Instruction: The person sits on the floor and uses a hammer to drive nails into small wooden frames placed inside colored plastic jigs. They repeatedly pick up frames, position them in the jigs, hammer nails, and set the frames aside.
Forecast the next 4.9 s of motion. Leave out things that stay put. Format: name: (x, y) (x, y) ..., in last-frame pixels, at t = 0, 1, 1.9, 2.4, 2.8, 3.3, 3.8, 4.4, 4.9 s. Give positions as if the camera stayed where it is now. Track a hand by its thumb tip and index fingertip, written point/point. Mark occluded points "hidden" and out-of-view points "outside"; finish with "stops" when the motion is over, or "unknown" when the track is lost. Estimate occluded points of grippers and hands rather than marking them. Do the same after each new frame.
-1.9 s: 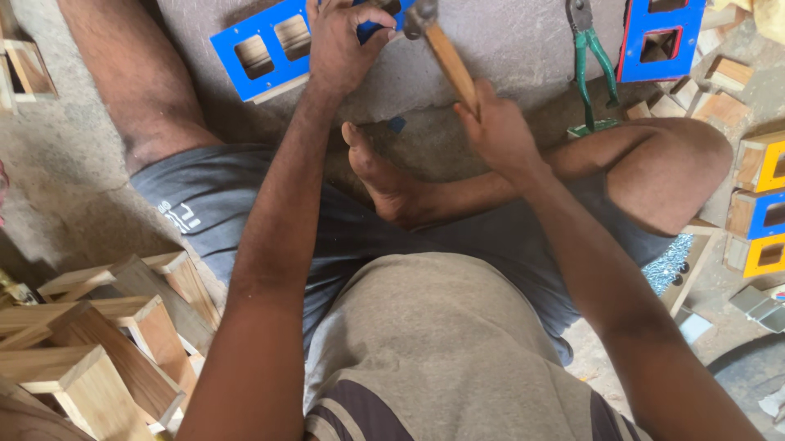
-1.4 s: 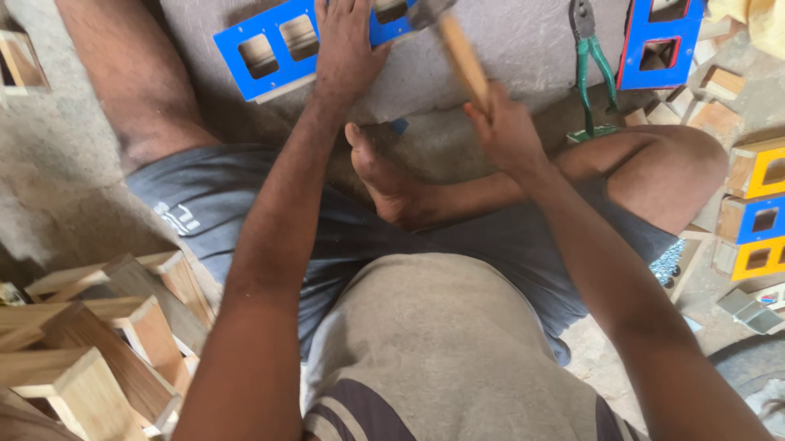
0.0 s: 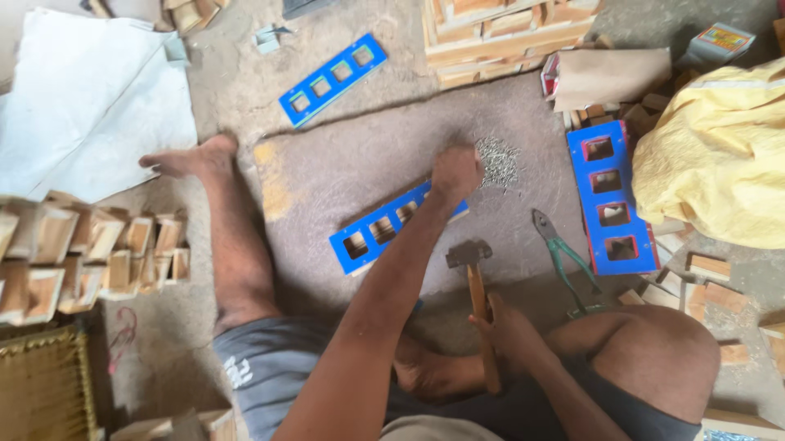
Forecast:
wooden-handled hammer: (478, 300) (466, 293) (417, 269) (404, 267) (462, 300) (468, 320) stops
wooden box with blue four-hole faceplate: (397, 222) (405, 212) (403, 219) (401, 227) (383, 229) (523, 393) outside outside outside
left hand: (479, 164)/(477, 161) (365, 250)/(363, 243) (375, 254)/(371, 245) (367, 261)/(353, 222) (369, 261)/(347, 211) (430, 366)/(468, 281) (370, 271)/(365, 250) (363, 269)/(359, 251) (353, 263)/(344, 243)
right hand: (473, 316)/(490, 301) (462, 321)/(473, 326) (423, 301)/(430, 282) (425, 302)/(430, 290) (461, 343)/(475, 337) (429, 387)/(468, 313) outside outside (589, 302)/(610, 263)

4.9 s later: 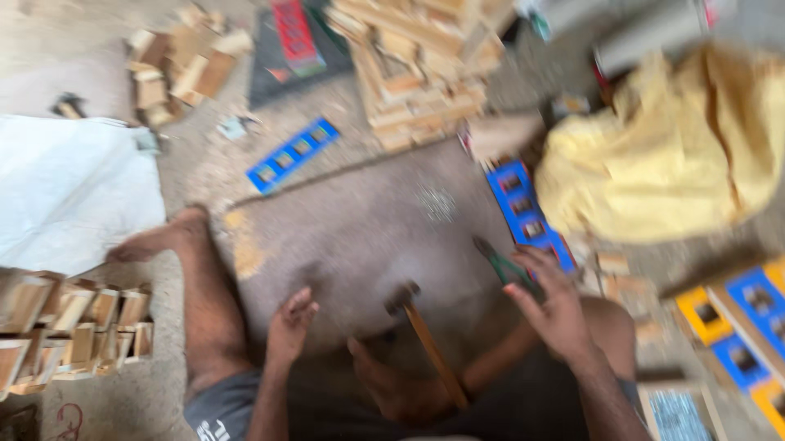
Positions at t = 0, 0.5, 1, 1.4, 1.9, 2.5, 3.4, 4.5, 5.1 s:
wooden-handled hammer: (428, 343) (428, 343) (428, 343) (420, 317) (426, 333) (428, 341) (422, 333) (388, 294) (429, 364)
open rectangular wooden frame: hidden outside (319, 236) (289, 244) (316, 273) (318, 276) (279, 248) (251, 248) (318, 270)
blue four-hole plastic plate: (527, 218) (527, 218) (527, 218) (527, 218) (527, 218) (527, 218) (527, 218) (527, 218) (507, 213)
left hand: (319, 301)/(310, 285) (325, 299)/(319, 280) (304, 258)/(302, 234) (288, 249)/(261, 237) (333, 262)/(329, 238) (358, 288)/(324, 250) (245, 249)/(228, 232) (261, 254)/(233, 223) (269, 297)/(260, 294)
right hand: (514, 287)/(523, 253) outside (381, 304)/(360, 298) (412, 340)/(422, 300) (419, 353)/(428, 319) (407, 341)/(419, 313) (411, 348)/(421, 319) (389, 322)/(395, 282) (506, 253)/(530, 227)

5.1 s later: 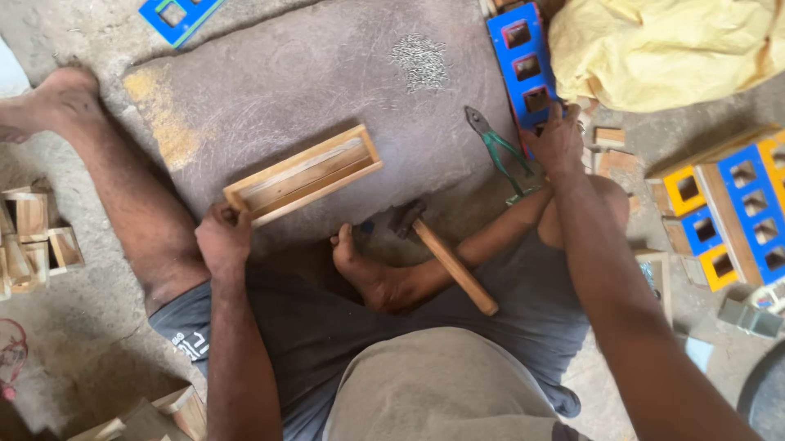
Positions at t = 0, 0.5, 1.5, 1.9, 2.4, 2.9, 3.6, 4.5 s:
open rectangular wooden frame: (303, 175) (298, 182) (290, 170) (290, 171) (293, 186) (299, 174) (290, 172) (280, 174)
blue four-hole plastic plate: (530, 81) (472, 85) (282, 167) (285, 165) (292, 179) (299, 168) (289, 165) (276, 169)
left hand: (245, 208)/(232, 205) (176, 207)/(153, 195) (250, 219)/(225, 195) (285, 203)/(236, 160) (347, 186)/(341, 130) (408, 72)/(408, 74) (316, 145)/(320, 135) (318, 146)/(319, 138)
right hand: (523, 133)/(555, 99) (490, 161)/(504, 127) (360, 176)/(360, 157) (356, 172)/(357, 156) (361, 182)/(360, 163) (370, 175)/(370, 150) (356, 172)/(357, 157) (358, 166)/(339, 129)

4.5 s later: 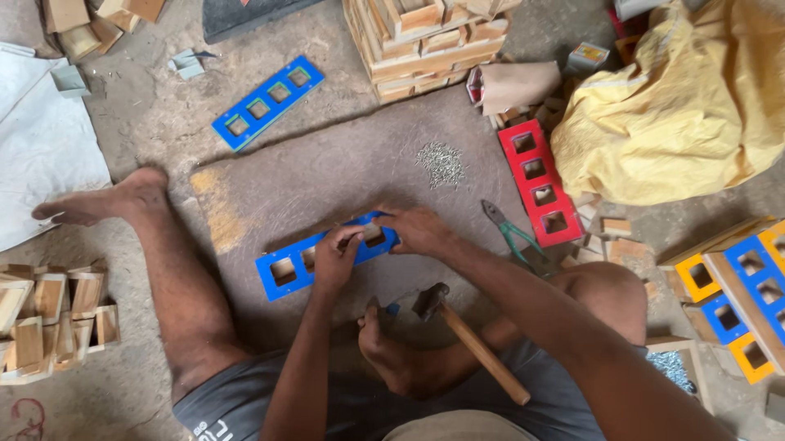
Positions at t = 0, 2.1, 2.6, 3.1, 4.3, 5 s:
wooden-handled hammer: (470, 339) (427, 264) (538, 331) (458, 281) (479, 320) (479, 320)
open rectangular wooden frame: (329, 260) hidden hidden hidden (363, 250) (363, 250)
blue four-hole plastic plate: (328, 255) hidden hidden hidden (359, 246) (359, 246)
right hand: (396, 253)/(379, 221) (435, 288)/(442, 276) (463, 307)/(464, 287) (459, 308)/(463, 304) (498, 241)/(518, 178) (503, 218)/(509, 188)

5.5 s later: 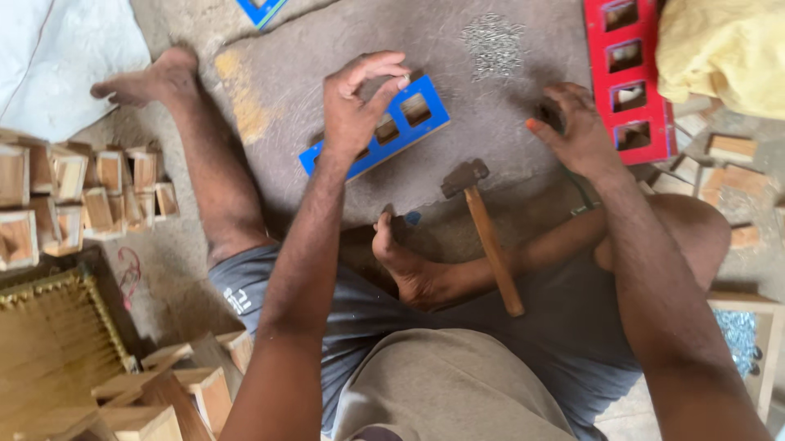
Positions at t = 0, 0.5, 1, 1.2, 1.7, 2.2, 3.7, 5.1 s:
wooden-handled hammer: (486, 235) (486, 235) (486, 235) (486, 235) (486, 235) (459, 224) (350, 193) (444, 243)
open rectangular wooden frame: (378, 136) (378, 136) (378, 136) (378, 136) (378, 136) (366, 132) (379, 138) (338, 171)
blue four-hole plastic plate: (374, 131) (374, 131) (374, 131) (374, 131) (374, 131) (365, 130) (378, 137) (335, 168)
left hand: (398, 75)/(394, 51) (483, 50)/(458, 25) (465, 32)/(464, 31) (458, 38)/(459, 30) (265, 209)/(263, 198) (302, 171)/(300, 166) (324, 180)/(307, 153) (258, 167)/(246, 168)
right hand: (528, 125)/(547, 89) (527, 123)/(543, 95) (521, 123)/(536, 93) (525, 123)/(541, 94) (480, 207)/(489, 173) (447, 238)/(454, 243) (369, 212)/(371, 200) (462, 239)/(470, 215)

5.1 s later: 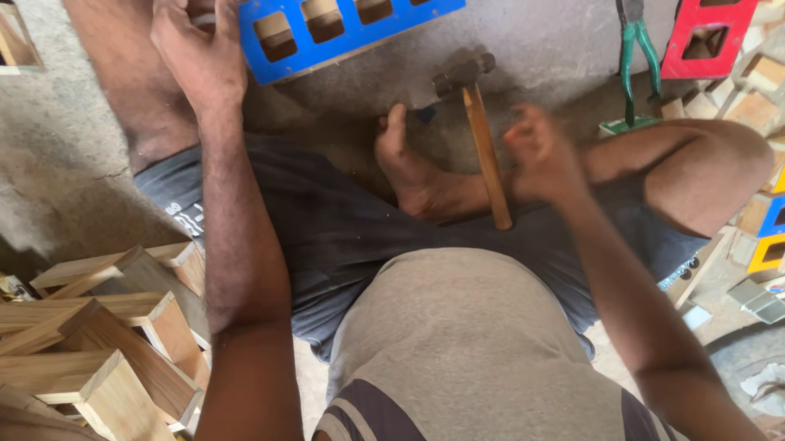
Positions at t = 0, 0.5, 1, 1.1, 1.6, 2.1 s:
wooden-handled hammer: (482, 141) (469, 129) (464, 156) (464, 158) (499, 121) (499, 121)
open rectangular wooden frame: (350, 25) (348, 12) (335, 2) stops
blue four-hole plastic plate: (348, 18) (350, 2) outside stops
left hand: outside outside outside (562, 28)/(544, 22) (348, 12)/outside (208, 15)/(187, 40)
right hand: (511, 136)/(519, 107) (462, 149)/(479, 123) (462, 136)/(470, 123) (460, 136)/(469, 119) (683, 171)/(690, 169) (674, 245)/(676, 241)

